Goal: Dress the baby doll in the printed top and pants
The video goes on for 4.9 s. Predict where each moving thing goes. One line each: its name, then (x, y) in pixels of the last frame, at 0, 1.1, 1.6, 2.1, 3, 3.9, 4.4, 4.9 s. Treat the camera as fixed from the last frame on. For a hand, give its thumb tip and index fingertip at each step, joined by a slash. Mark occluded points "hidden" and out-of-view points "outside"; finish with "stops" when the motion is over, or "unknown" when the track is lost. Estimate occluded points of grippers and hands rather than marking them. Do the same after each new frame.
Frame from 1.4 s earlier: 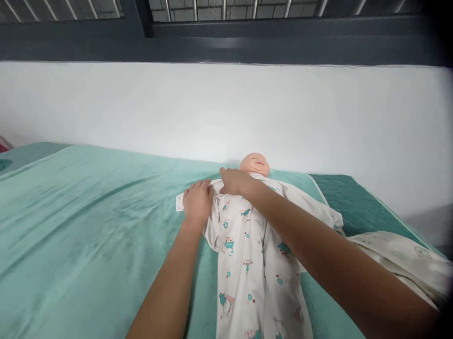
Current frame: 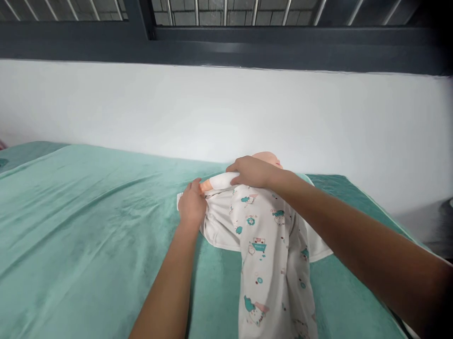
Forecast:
baby doll: (269, 196) (259, 192) (251, 186) (248, 188) (238, 184) (249, 192) stops
white top with teal print: (222, 217) (303, 230) (302, 229) (302, 226) (298, 219) (323, 223) stops
white pants with teal print: (273, 264) (273, 264) (273, 264) (273, 264) (273, 264) (259, 249) (261, 260) (261, 278)
left hand: (200, 193)/(201, 179) (250, 181)/(255, 173) (286, 199)/(285, 194) (285, 203)/(288, 197) (280, 188)/(279, 181) (246, 188)/(249, 182) (253, 192)/(250, 194) (259, 199)/(246, 213)
right hand: (235, 182)/(234, 182) (296, 189)/(287, 182) (295, 191)/(289, 184) (301, 191)/(296, 190) (326, 190)/(325, 181) (275, 192)/(266, 182) (264, 207)/(266, 191) (263, 209)/(274, 210)

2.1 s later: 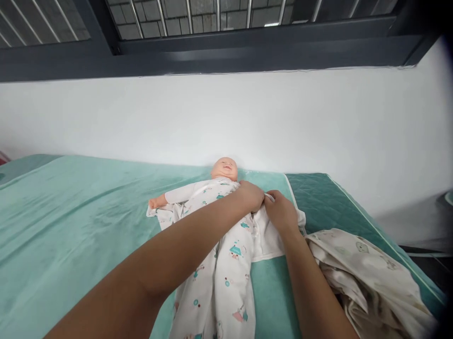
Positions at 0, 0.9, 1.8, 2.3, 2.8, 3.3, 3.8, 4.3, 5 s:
baby doll: (219, 193) (206, 191) (217, 200) stops
white top with teal print: (268, 231) (262, 225) (283, 229) stops
white pants with teal print: (218, 264) (218, 264) (209, 258) (209, 269) (209, 287) (210, 296) (211, 296) (214, 294) (210, 289)
left hand: (250, 209)/(257, 202) (242, 194)/(245, 186) (197, 198)/(205, 191) (201, 203)/(203, 204) (208, 209)/(198, 222) (193, 221)/(185, 233) (175, 240)/(179, 242) (182, 239)/(181, 239) (182, 238)/(182, 234)
right hand: (267, 196)/(266, 194) (289, 195)/(290, 185) (226, 201)/(221, 191) (216, 216)/(219, 200) (216, 218)/(228, 219) (217, 225)/(231, 224) (222, 224)/(236, 226) (229, 229)/(239, 227) (234, 231)/(238, 221)

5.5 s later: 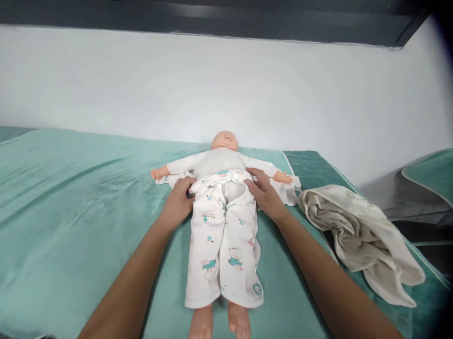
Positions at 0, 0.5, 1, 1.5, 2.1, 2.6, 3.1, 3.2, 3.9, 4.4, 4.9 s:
white pants with teal print: (224, 235) (223, 239) (225, 243) (226, 245) (226, 245) (226, 233) (224, 230) (225, 233) (225, 230) (226, 236) (229, 240)
left hand: (196, 196)/(197, 190) (194, 194)/(191, 191) (194, 197)/(191, 200) (194, 199)/(187, 205) (194, 200)/(193, 203) (192, 191)/(189, 196) (190, 202)/(190, 198) (188, 211)/(187, 205) (193, 224)/(194, 219) (206, 291)/(201, 237) (220, 306)/(216, 249)
right hand: (246, 180)/(243, 170) (229, 196)/(239, 183) (238, 195)/(246, 196) (239, 198)/(252, 197) (251, 208)/(250, 194) (248, 197)/(259, 193) (247, 196)/(251, 193) (247, 196)/(250, 193) (243, 233)/(247, 217) (252, 252)/(252, 235) (238, 331)/(246, 260)

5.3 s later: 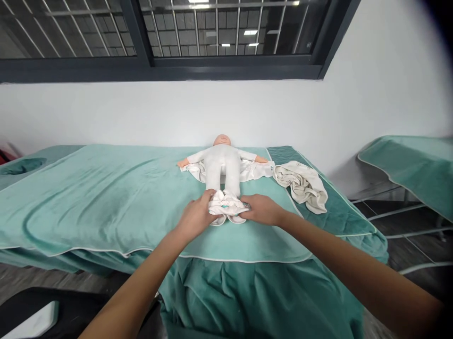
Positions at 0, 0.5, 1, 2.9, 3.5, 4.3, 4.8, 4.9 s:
baby doll: (223, 160) (223, 160) hidden (150, 159) stops
white top with teal print: (251, 170) (251, 170) (251, 170) (251, 170) (223, 171) (228, 167) (175, 218) (159, 235)
white pants with teal print: (226, 206) (221, 218) (177, 204) (175, 202) (173, 218) (213, 196) (174, 209) (158, 225)
left hand: (220, 214)/(217, 194) (198, 237)/(210, 216) (50, 79)/(83, 121) (141, 158)/(145, 168) (182, 184)/(182, 180) (211, 155)/(210, 150) (180, 225)/(169, 199) (165, 229)/(156, 212)
right hand: (239, 214)/(243, 211) (236, 204)/(244, 210) (234, 253)/(246, 195) (161, 144)/(165, 141) (225, 158)/(226, 158) unknown

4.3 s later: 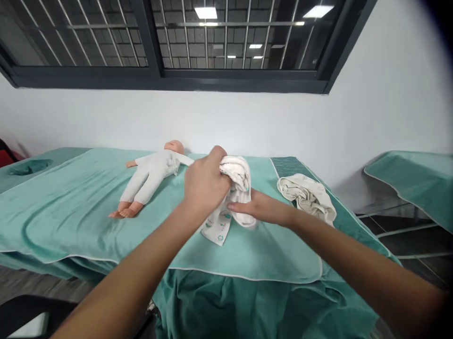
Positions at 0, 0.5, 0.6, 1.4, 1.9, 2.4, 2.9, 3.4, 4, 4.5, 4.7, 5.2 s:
white top with teal print: (237, 184) (170, 239) (155, 256) outside outside (70, 314) stops
white pants with teal print: (221, 215) (189, 223) (172, 239) outside outside (76, 310) stops
cream printed top: (306, 201) (306, 201) (306, 201) (306, 201) (306, 201) (306, 201) (294, 195) (253, 199) (236, 200) (244, 200) (246, 200) (243, 206)
cream printed pants: (310, 187) (310, 187) (310, 187) (310, 187) (310, 187) (310, 187) (288, 182) (239, 190) (270, 182) (309, 204) (321, 210) (330, 214)
left hand: (218, 168)/(217, 162) (183, 240)/(173, 211) (167, 244)/(158, 225) outside outside (181, 289)/(180, 270) (248, 197)/(245, 190) (226, 189)/(231, 185) (211, 188)/(220, 183) (220, 188)/(219, 183) (223, 189)/(211, 186) (245, 184)/(244, 181)

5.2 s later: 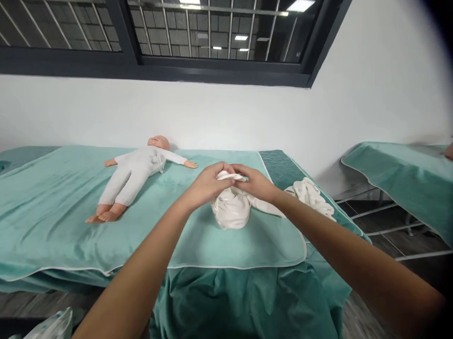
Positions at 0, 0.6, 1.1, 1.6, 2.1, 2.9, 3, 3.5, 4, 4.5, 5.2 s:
cream printed top: (232, 202) (230, 194) (227, 205) (221, 202) (222, 200) (222, 173) (222, 172) (225, 179) (222, 184) (215, 180) (209, 175)
left hand: (234, 180)/(233, 176) (178, 164)/(184, 158) (192, 171)/(188, 175) (211, 195)/(213, 189) (213, 188)/(209, 176) (214, 169)/(209, 162) (215, 168)/(209, 161) (216, 172)/(211, 168) (194, 193)/(200, 185) (172, 175)/(174, 177) (197, 202)/(197, 194)
right hand: (234, 182)/(229, 171) (273, 167)/(257, 162) (268, 170)/(266, 169) (233, 192)/(231, 188) (234, 189)/(240, 180) (231, 169)/(237, 160) (231, 169)/(238, 160) (229, 172)/(236, 167) (226, 176)/(224, 171) (226, 175)/(224, 171) (215, 175)/(210, 169)

